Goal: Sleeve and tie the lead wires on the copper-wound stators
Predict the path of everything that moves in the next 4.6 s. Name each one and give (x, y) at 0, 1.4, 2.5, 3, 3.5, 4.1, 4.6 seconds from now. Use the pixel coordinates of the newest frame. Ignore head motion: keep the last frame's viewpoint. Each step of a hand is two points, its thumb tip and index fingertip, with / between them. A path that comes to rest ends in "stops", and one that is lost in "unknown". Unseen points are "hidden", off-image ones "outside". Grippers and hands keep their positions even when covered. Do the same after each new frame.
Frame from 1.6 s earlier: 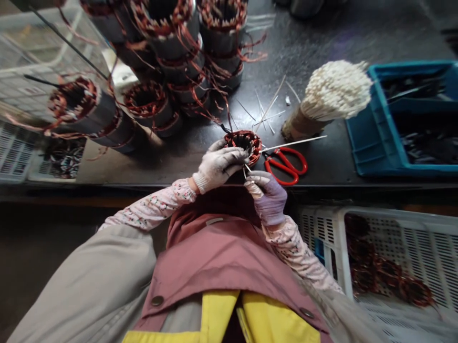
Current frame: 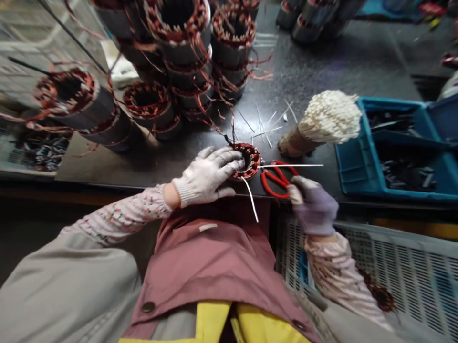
copper-wound stator: (242, 162) (232, 167) (142, 137) (40, 67) (28, 67) stops
copper-wound stator: (147, 105) (147, 105) (147, 105) (147, 105) (154, 105) (195, 138) (233, 125)
copper-wound stator: (165, 128) (165, 128) (165, 128) (165, 128) (165, 128) (201, 158) (240, 146)
red-handled scissors: (278, 177) (269, 197) (273, 185) (267, 186) (265, 183) (267, 175) (282, 171)
white zip tie: (251, 198) (252, 154) hidden hidden hidden hidden hidden
white zip tie: (292, 166) (281, 163) hidden hidden hidden hidden hidden
left hand: (234, 188)/(244, 163) (223, 185)/(233, 172) (162, 164)/(149, 108) (75, 89)/(43, 41) (150, 128)/(155, 88) (205, 159)/(210, 127) (242, 169)/(256, 123)
right hand: (286, 184)/(283, 176) (267, 193)/(265, 176) (265, 182)/(266, 169) (261, 181)/(262, 168) (259, 178)/(262, 165) (264, 173)/(268, 161) (338, 150)/(347, 143)

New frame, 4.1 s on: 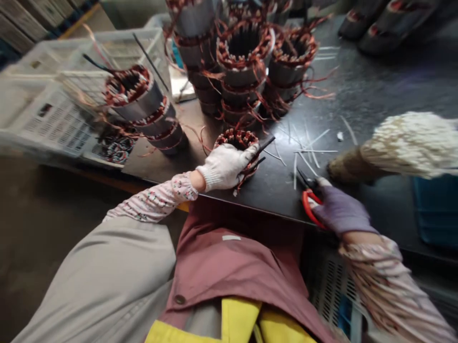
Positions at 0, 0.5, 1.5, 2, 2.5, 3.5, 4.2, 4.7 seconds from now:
copper-wound stator: (236, 151) (284, 146) (283, 177) (284, 177) (287, 178) (280, 179) stops
copper-wound stator: (240, 170) (288, 167) (291, 142) stops
red-handled scissors: (311, 198) (331, 197) stops
white zip tie: hidden hidden hidden outside (398, 196) (289, 225) (280, 219) (282, 219)
left hand: (244, 172)/(254, 142) (289, 191)/(313, 147) (271, 192)/(291, 183) (282, 189)/(298, 176) (276, 197)/(277, 187) (273, 200)/(286, 180) (272, 197)/(284, 178) (270, 196)/(283, 177)
right hand: (306, 196)/(312, 182) (424, 187)/(439, 178) unknown

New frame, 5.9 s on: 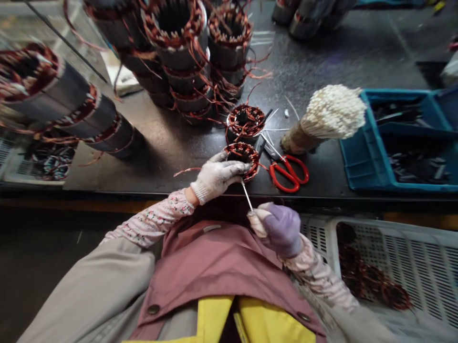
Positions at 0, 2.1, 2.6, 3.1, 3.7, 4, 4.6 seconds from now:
copper-wound stator: (240, 162) (247, 165) (233, 158) (198, 148) (220, 158) stops
white zip tie: (247, 195) (295, 170) (269, 165) (237, 162) (260, 149) stops
white zip tie: hidden hidden (290, 173) (275, 152) (231, 193) (224, 174) (225, 182)
left hand: (243, 178)/(249, 170) (243, 185)/(249, 176) (232, 177)/(235, 168) (205, 165)/(206, 156) (221, 175)/(224, 161) (221, 175)/(221, 151) (224, 175)/(228, 172)

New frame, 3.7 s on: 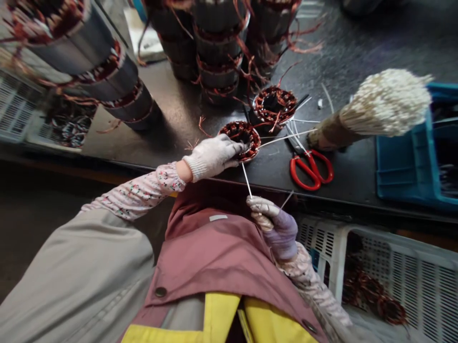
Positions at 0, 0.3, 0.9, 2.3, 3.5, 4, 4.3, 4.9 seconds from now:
copper-wound stator: (239, 143) (239, 144) (238, 141) (238, 143) (241, 149) (242, 146) (246, 143) (251, 142)
white zip tie: (286, 137) (287, 137) (287, 137) (283, 139) (280, 135) (277, 132) (288, 104) (287, 99)
white zip tie: (246, 180) (242, 160) (243, 168) (250, 174) (285, 171) (290, 168) (305, 136) (307, 132)
left hand: (238, 161)/(242, 147) (238, 160)/(242, 135) (242, 160)/(246, 158) (237, 158)/(245, 156) (221, 162)/(239, 156) (224, 162)/(239, 160) (236, 161)/(251, 155) (242, 164)/(254, 152)
right hand: (253, 211)/(250, 207) (242, 183)/(238, 181) (243, 171)/(243, 173) (252, 174)/(248, 187) unknown

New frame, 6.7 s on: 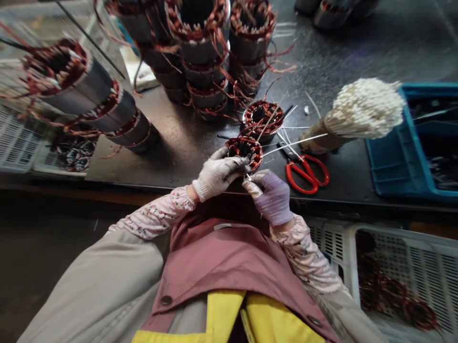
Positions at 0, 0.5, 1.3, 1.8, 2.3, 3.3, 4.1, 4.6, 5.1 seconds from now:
copper-wound stator: (66, 78) (66, 78) (66, 78) (66, 78) (66, 78) (66, 78) (66, 78) (66, 78) (72, 70)
copper-wound stator: (243, 155) (241, 152) (244, 159) (246, 160) (230, 174) (237, 164) (226, 153) (26, 38) (32, 28)
red-handled scissors: (304, 171) (304, 171) (304, 171) (303, 168) (282, 207) (286, 195) hidden hidden (287, 178)
white zip tie: (268, 124) (267, 121) (270, 126) (278, 122) (265, 131) (269, 131) hidden hidden hidden
white zip tie: (294, 144) (294, 141) (296, 148) (301, 150) (290, 154) hidden hidden hidden hidden
white zip tie: (248, 176) (248, 173) (256, 187) (255, 188) (253, 198) hidden hidden hidden hidden
left hand: (242, 172)/(247, 164) (242, 171)/(248, 162) (243, 176)/(253, 169) (237, 180)/(244, 171) (234, 183)/(233, 179) (232, 184)/(236, 179) (236, 172)/(234, 140) (58, 61)/outside unknown
right hand: (245, 179)/(246, 183) (244, 178)/(246, 182) (264, 187)/(266, 200) (307, 181)/(310, 165) (278, 208)/(274, 188) (280, 189)/(279, 173) unknown

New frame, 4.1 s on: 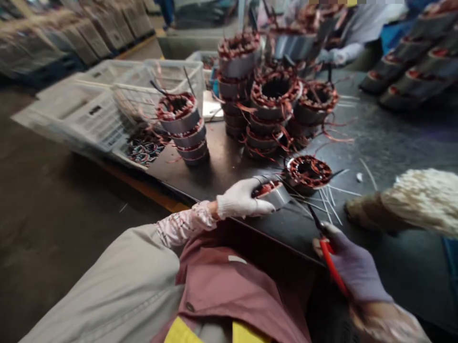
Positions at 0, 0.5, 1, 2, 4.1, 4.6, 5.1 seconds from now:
copper-wound stator: (177, 112) (177, 112) (181, 108) (188, 100) (188, 100) (188, 100) hidden
copper-wound stator: (272, 195) (167, 89) (171, 84) (178, 75) (178, 75) (178, 75) hidden
copper-wound stator: (308, 175) (308, 175) (308, 175) (301, 177) (284, 200) (282, 200) (287, 203)
red-handled scissors: hidden hidden (320, 237) (340, 227) stops
white zip tie: hidden hidden hidden hidden hidden (275, 234) (285, 205)
copper-wound stator: (188, 135) (188, 135) (192, 131) (198, 121) (198, 121) (198, 121) hidden
copper-wound stator: (193, 151) (193, 151) (196, 146) (203, 136) (203, 136) (203, 136) hidden
copper-wound stator: (197, 160) (197, 160) (200, 156) (206, 146) (206, 146) (206, 146) hidden
left hand: (269, 211)/(274, 181) (177, 103)/(178, 62) unknown

